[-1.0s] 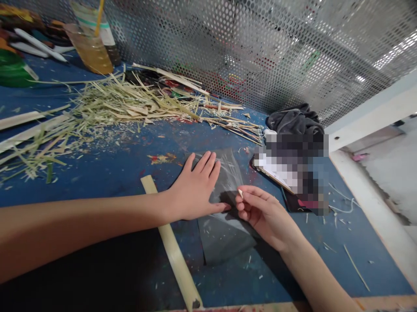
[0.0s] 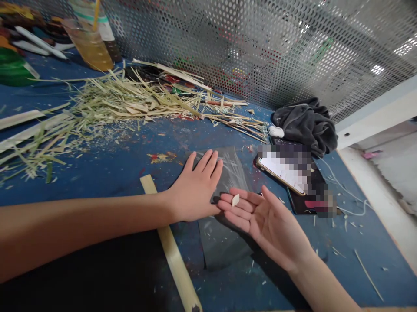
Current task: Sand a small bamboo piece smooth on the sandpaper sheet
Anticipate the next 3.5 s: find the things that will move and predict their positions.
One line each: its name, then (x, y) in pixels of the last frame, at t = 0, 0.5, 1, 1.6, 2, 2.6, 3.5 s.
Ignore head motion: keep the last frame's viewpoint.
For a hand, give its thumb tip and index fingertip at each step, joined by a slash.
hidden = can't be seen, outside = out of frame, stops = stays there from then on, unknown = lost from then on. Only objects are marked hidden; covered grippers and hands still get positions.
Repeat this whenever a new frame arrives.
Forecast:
left hand: (221, 202)/(221, 163) (220, 202)/(221, 163) (232, 203)/(224, 161) (232, 227)/(230, 170) (228, 217)/(226, 163) (228, 215)/(219, 158) (231, 219)/(220, 159)
right hand: (257, 185)/(233, 192) (263, 182)/(233, 195) (242, 200)/(237, 197) (234, 203)/(227, 207) (231, 201)/(228, 203) (245, 208)/(233, 211) (228, 172)/(225, 177)

